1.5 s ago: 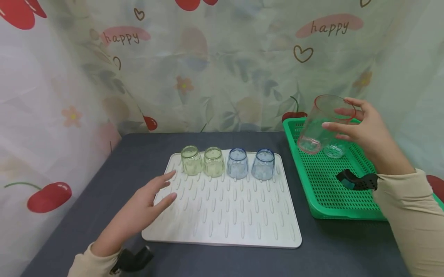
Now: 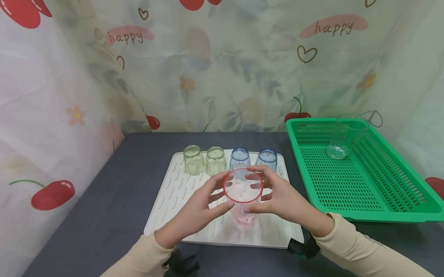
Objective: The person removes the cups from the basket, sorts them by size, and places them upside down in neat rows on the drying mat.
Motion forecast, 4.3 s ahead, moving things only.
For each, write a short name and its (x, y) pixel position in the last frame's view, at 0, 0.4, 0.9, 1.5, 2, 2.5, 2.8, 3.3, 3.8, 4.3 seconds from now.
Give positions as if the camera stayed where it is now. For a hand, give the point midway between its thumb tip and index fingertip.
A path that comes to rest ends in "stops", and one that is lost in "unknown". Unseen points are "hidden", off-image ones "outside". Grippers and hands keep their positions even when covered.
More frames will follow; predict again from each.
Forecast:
tall pink glass: (243, 199) (240, 202) (239, 202) (239, 194) (232, 187) (237, 184) (244, 180) (248, 184) (241, 186) (222, 188)
left hand: (233, 185) (236, 187) (235, 188) (233, 182) (220, 171) (211, 171) (215, 180) (219, 187) (204, 196) (196, 209)
right hand: (244, 185) (241, 188) (240, 189) (240, 192) (240, 201) (256, 191) (267, 175) (266, 167) (250, 170) (225, 175)

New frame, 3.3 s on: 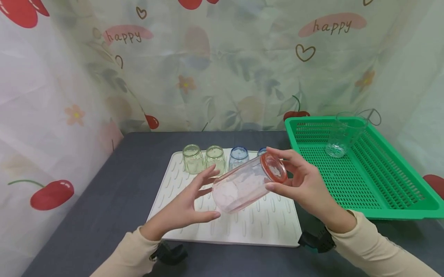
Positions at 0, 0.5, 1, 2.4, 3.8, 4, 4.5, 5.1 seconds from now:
tall pink glass: (248, 183) (240, 185) (221, 187) (213, 194) stops
left hand: (218, 186) (204, 195) (196, 209) unknown
right hand: (265, 166) (249, 169) (224, 174) (208, 179) (207, 182) (207, 182) (207, 182) (224, 170)

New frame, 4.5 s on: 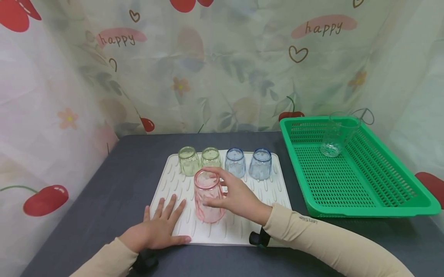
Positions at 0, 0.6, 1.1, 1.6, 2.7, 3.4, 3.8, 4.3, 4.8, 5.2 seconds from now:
tall clear glass: (339, 135) (339, 135) (339, 135) (339, 135) (337, 135) (335, 137) (329, 139) (322, 128) (307, 126) (282, 150)
right hand: (203, 183) (219, 171) (286, 113) (332, 104) (342, 119) (338, 120) (329, 120) (324, 109) (313, 114) (287, 140)

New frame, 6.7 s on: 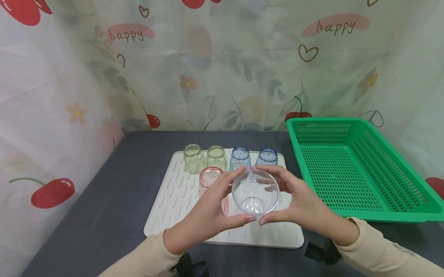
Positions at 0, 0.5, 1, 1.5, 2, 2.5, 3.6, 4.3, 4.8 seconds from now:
tall clear glass: (255, 195) (255, 191) (254, 187) (244, 180) (251, 173) (268, 179) (258, 190) (255, 193) (253, 193)
left hand: (249, 190) (250, 187) (247, 182) (233, 171) (219, 168) (225, 177) (195, 177) (198, 207) (199, 210)
right hand: (256, 190) (257, 187) (255, 188) (254, 193) (277, 177) (293, 157) (259, 175) (253, 177) (251, 176)

